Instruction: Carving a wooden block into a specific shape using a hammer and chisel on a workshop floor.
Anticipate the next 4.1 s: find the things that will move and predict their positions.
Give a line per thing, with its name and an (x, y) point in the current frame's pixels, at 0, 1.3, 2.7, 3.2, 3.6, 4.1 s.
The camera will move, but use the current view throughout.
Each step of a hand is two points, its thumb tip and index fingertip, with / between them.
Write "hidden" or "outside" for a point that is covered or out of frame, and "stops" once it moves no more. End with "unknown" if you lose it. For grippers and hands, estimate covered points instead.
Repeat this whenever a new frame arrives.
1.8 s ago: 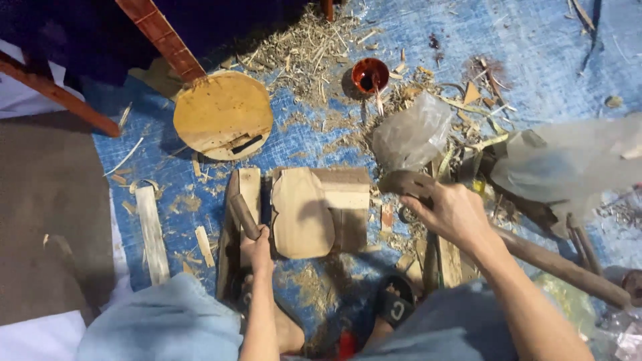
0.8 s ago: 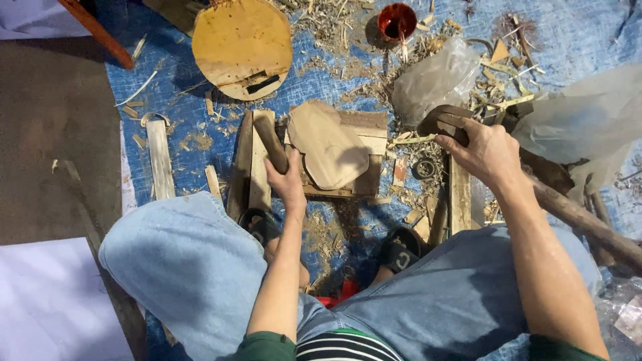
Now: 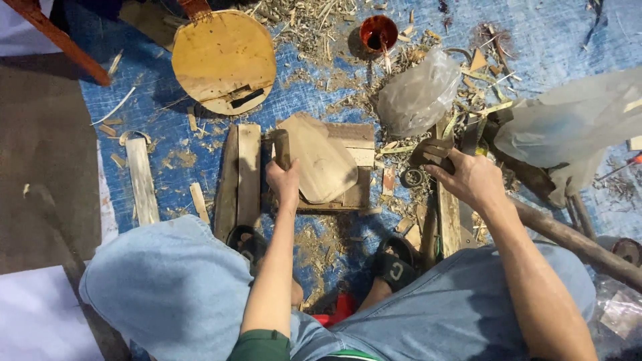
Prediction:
long-handled hammer: (522, 211) (506, 207) (502, 204) (502, 205) (502, 206) (466, 208)
left hand: (297, 159)/(283, 160) (297, 131)/(296, 145) (308, 131)/(303, 143) stops
right hand: (428, 169)/(450, 170) (415, 177)/(436, 174) (412, 179)/(428, 172) (409, 181)/(426, 173) (408, 183)/(424, 172) (373, 205)/(375, 195)

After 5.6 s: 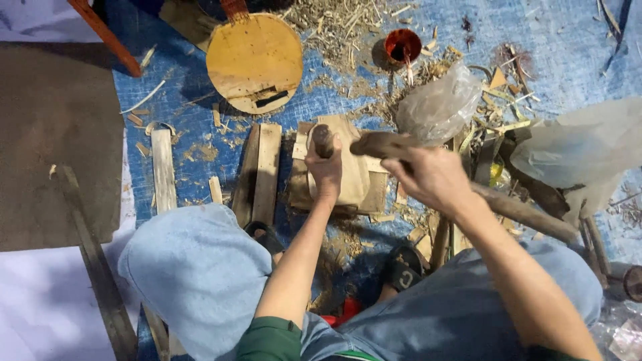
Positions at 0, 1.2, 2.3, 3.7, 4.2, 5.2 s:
wooden-handled chisel: (323, 143) (330, 154) (330, 151) (340, 161) (340, 161) (331, 152)
long-handled hammer: (466, 188) (459, 173) (460, 177) (478, 190) (480, 191) (470, 182)
left hand: (340, 135)/(330, 130) (346, 147)/(340, 145) (347, 148)/(337, 148) (344, 161)/(345, 162) outside (353, 154)/(347, 141)
right hand: (382, 159)/(399, 171) (356, 146)/(372, 149) (347, 142)/(392, 168) (358, 150)/(410, 180) (360, 149)/(410, 179) (360, 156)/(365, 149)

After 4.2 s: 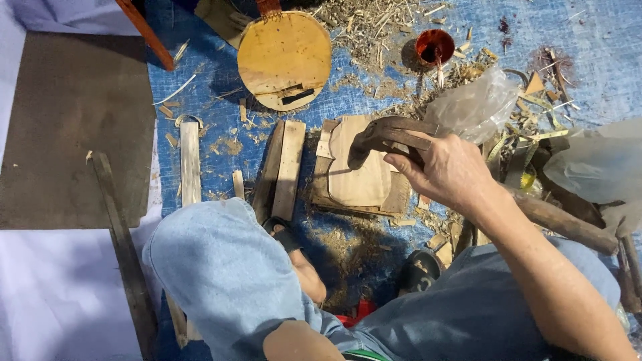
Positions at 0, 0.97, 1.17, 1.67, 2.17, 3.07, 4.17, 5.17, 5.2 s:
wooden-handled chisel: (358, 155) (349, 152) (347, 150) (350, 146) (341, 146) (324, 159) (324, 160) (217, 224) (217, 225)
long-handled hammer: (492, 189) (481, 179) (467, 166) (449, 148) (448, 154) (451, 243) (432, 236) stops
pale shaped wooden board: (359, 162) (359, 162) (359, 162) (359, 162) (359, 162) (359, 162) (368, 141) (226, 173) (225, 172)
square slatted wooden support block: (374, 178) (374, 178) (374, 178) (374, 178) (374, 178) (374, 178) (379, 203) (378, 181) (379, 180)
left hand: outside (371, 155)/(366, 142) (366, 152)/(362, 139) (370, 151)/(363, 141) (358, 152)/(353, 148) (336, 173)/(324, 170) (351, 178)/(341, 163) (265, 231)/(254, 233) (265, 232)/(252, 231)
right hand: (377, 148)/(426, 179) (377, 154)/(383, 148) (387, 143)/(393, 138) (388, 138)/(401, 146) (387, 133)/(399, 130) (426, 241)/(433, 232) (411, 186)/(412, 198) (400, 178)/(398, 188) (402, 179)/(401, 187)

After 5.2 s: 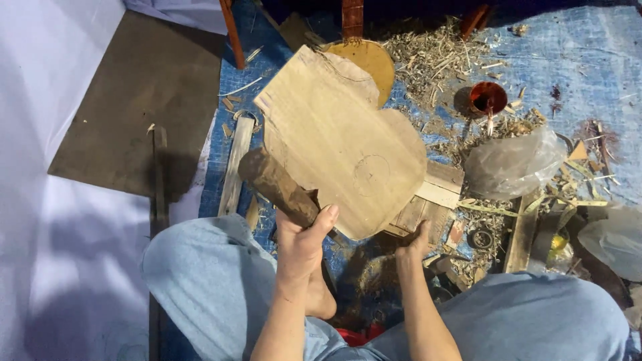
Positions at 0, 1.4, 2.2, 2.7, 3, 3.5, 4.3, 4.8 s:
wooden-handled chisel: (291, 198) (134, 235) (121, 253) (124, 245) (127, 242) (140, 231) (151, 223) (138, 227)
pale shaped wooden board: (341, 143) (146, 155) (131, 170) (137, 166) (138, 164) (153, 159) (163, 154) (150, 153)
square slatted wooden support block: (423, 202) (366, 175) (260, 145) (248, 122) (240, 106) stops
light wooden plank: (328, 176) (328, 176) (328, 176) (328, 169) (325, 170) (316, 163) (377, 182) (352, 168)
left hand: (334, 213)/(325, 208) (189, 208)/(147, 209) (163, 232)/(130, 220) (167, 228)/(137, 214) (171, 226)/(138, 212) (181, 217)/(151, 201) (194, 210)/(156, 199) (184, 214)/(150, 202)
right hand: (430, 214)/(424, 223) (407, 209)/(406, 211) (276, 187)/(267, 189) (330, 199)/(347, 194) (324, 203)/(335, 202) (308, 199)/(323, 192) (405, 213)/(403, 216) (296, 221)/(303, 218)

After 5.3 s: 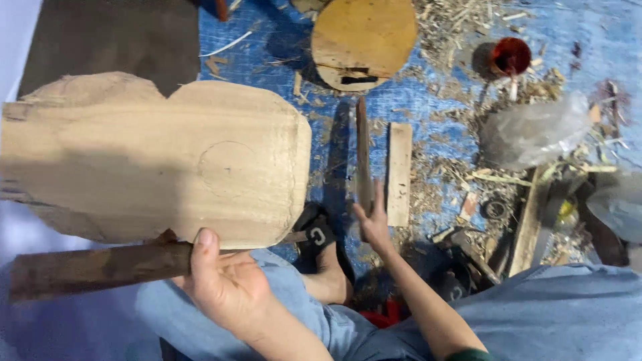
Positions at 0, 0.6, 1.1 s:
wooden-handled chisel: (150, 263) (200, 230) (282, 167)
pale shaped wooden board: (160, 160) (232, 124) (324, 98)
dark tapered wooden plank: (363, 160) (373, 208) (442, 175)
left hand: (208, 241)/(161, 222) (262, 218)/(217, 193) (320, 177)/(298, 162)
right hand: (354, 203)/(378, 177) (341, 228)/(352, 197) (403, 202)/(409, 190)

